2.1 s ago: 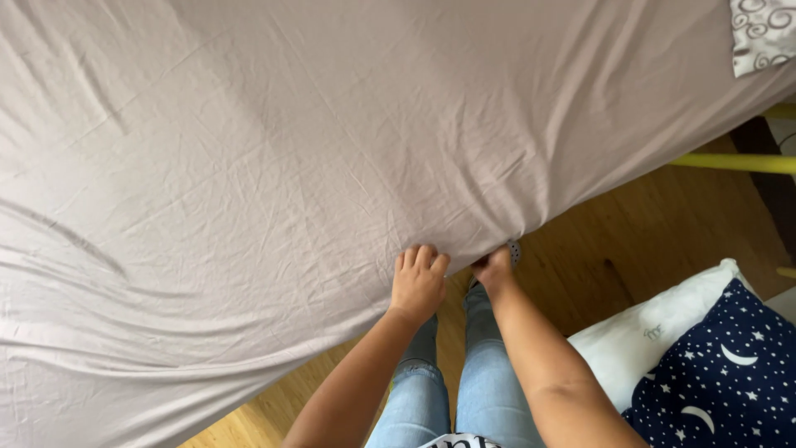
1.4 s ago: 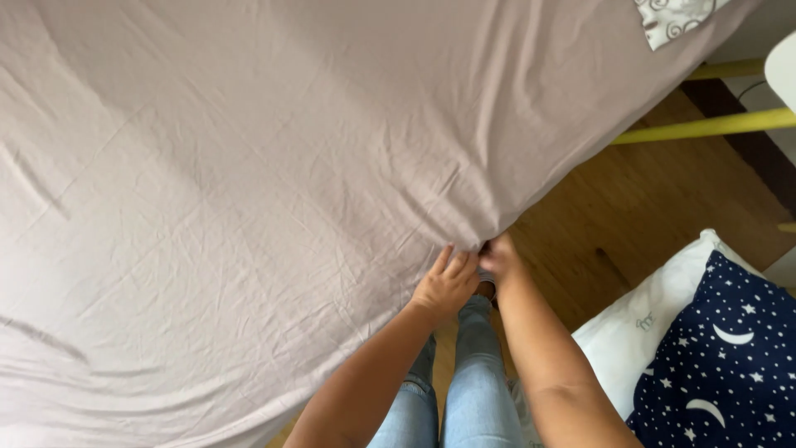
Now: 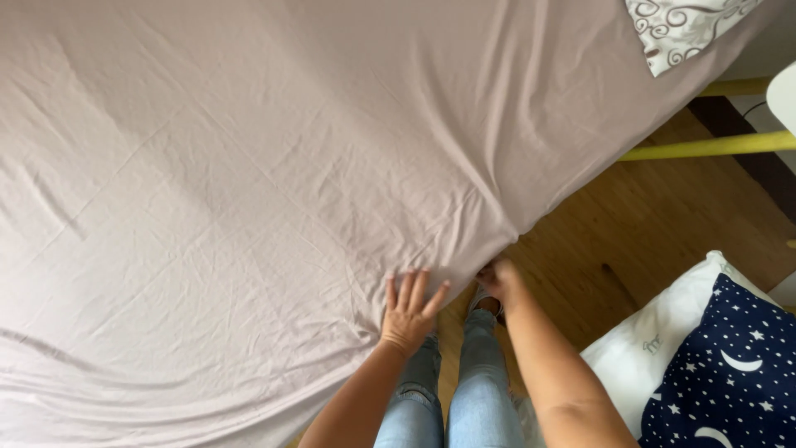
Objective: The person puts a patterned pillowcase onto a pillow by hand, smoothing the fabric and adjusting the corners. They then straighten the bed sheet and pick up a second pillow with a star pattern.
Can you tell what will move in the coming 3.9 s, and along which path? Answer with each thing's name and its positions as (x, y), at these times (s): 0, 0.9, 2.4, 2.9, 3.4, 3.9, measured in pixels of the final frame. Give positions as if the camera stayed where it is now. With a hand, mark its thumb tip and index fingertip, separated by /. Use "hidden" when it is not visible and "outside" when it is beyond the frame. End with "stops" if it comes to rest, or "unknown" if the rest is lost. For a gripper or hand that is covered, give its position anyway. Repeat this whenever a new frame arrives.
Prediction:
dusty pink bed sheet: (274, 187) (246, 152) (272, 132) (252, 176) stops
navy star and moon pillow: (730, 380) (730, 380) (730, 380) (730, 380) (730, 380) outside
left hand: (437, 314)/(453, 286) (442, 272)/(448, 264) (422, 233)/(435, 217) (467, 253)/(460, 254) (478, 318)/(489, 310) (562, 368)/(585, 344)
right hand: (491, 244)/(475, 243) (535, 160)/(509, 157) (532, 169)/(508, 160) (527, 234)/(529, 219) outside/(705, 441) outside

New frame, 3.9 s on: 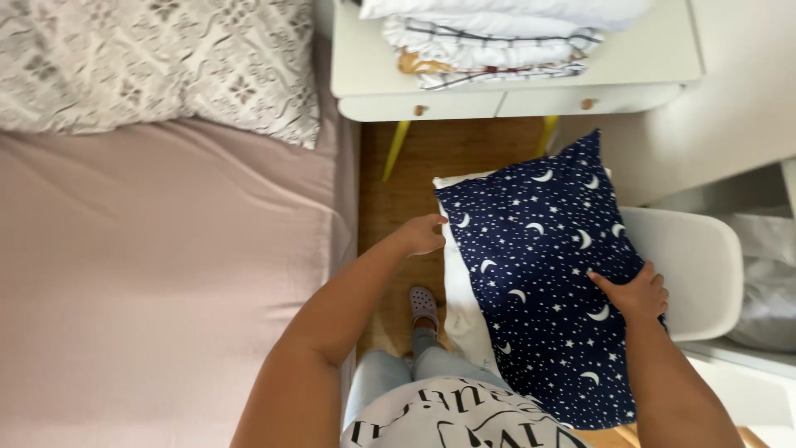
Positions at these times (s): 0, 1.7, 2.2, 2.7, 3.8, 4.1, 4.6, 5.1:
navy star and moon pillow: (553, 280) (490, 209) hidden hidden outside stops
white pillow with green logos: (463, 305) (463, 305) (463, 305) (514, 229) hidden hidden hidden hidden
left hand: (439, 244)/(444, 220) (383, 161)/(366, 123) (452, 262)/(434, 253) (472, 250)/(447, 244) (435, 222)/(427, 152) (553, 255)/(554, 177) (711, 270)/(726, 208) (710, 288)/(724, 211)
right hand: (590, 280)/(650, 259) (602, 226)/(608, 212) unknown

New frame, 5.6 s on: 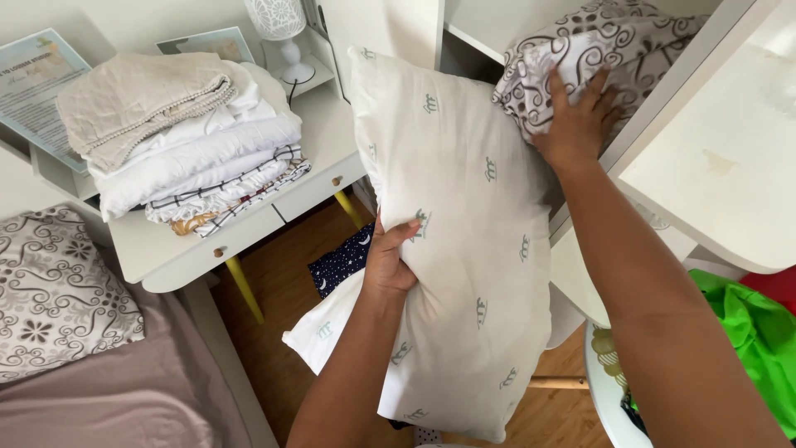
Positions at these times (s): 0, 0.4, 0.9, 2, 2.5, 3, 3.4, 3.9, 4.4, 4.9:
white pillow with green logos: (448, 249) (423, 267) (352, 416) (328, 430) (324, 425) (313, 418) outside outside outside (241, 435)
swirl patterned pillowcase: (591, 68) (547, 84) (425, 214) (419, 226) (416, 228) (420, 226) (453, 235) (401, 254) (392, 183) (375, 244)
left hand: (419, 225)/(407, 187) (402, 212)/(380, 189) (393, 233)/(386, 205) (375, 241)/(373, 215) (366, 235)/(377, 218) (383, 245)/(386, 225) (361, 247)/(368, 232) (308, 258)/(326, 240) (297, 264)/(317, 242) (292, 266)/(310, 235)
right hand: (540, 130)/(567, 64) (549, 126)/(541, 93) (472, 241)/(469, 208) (460, 219)/(451, 211) (467, 222)/(465, 218) (493, 179)/(486, 196) (612, 121)/(599, 144) (507, 236)/(509, 221) outside (469, 161)/(438, 187)

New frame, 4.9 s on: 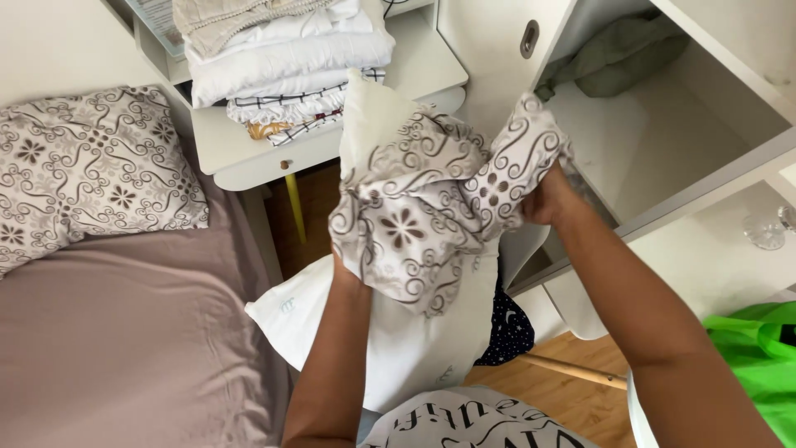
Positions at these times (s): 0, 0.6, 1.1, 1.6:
white pillow with green logos: (398, 330) (333, 316) (328, 312) (328, 294)
swirl patterned pillowcase: (442, 199) (391, 186) (371, 208) hidden
left hand: (360, 205)/(377, 178) (293, 208)/(313, 186) (235, 224)/(256, 200) (286, 225)/(273, 209)
right hand: (543, 135)/(502, 157) (614, 130)/(591, 121) (550, 105)/(536, 107) unknown

